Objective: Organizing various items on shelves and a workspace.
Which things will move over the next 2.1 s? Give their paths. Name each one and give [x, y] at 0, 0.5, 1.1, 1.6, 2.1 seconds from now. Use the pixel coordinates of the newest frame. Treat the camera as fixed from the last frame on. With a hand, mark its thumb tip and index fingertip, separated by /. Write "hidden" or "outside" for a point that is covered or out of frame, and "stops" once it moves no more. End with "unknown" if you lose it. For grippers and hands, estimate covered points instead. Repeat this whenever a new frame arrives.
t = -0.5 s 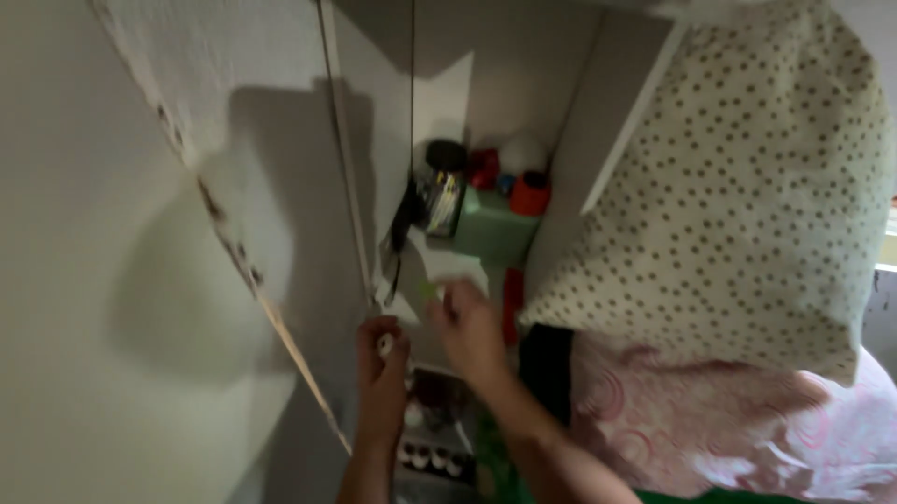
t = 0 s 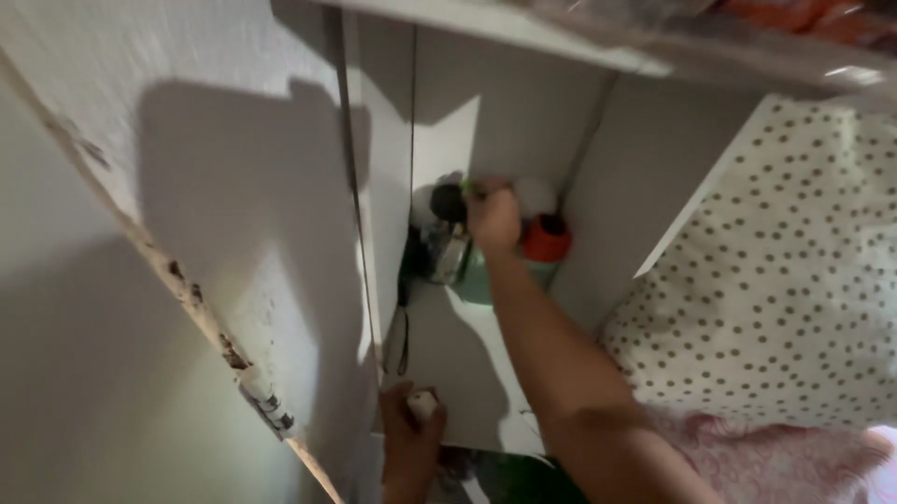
small green item: [469, 188] [481, 214] [495, 245] hidden hidden
small white item: [421, 406] [426, 399] [422, 403] [462, 301] hidden
left hand: [438, 410]/[413, 385] [441, 398]/[423, 384] [435, 399]/[420, 387] [480, 292]/[465, 280] [501, 231]/[497, 222]
right hand: [468, 192]/[477, 187] [482, 206]/[496, 195] [486, 253]/[501, 245] [488, 254]/[501, 243] [493, 327]/[490, 318]

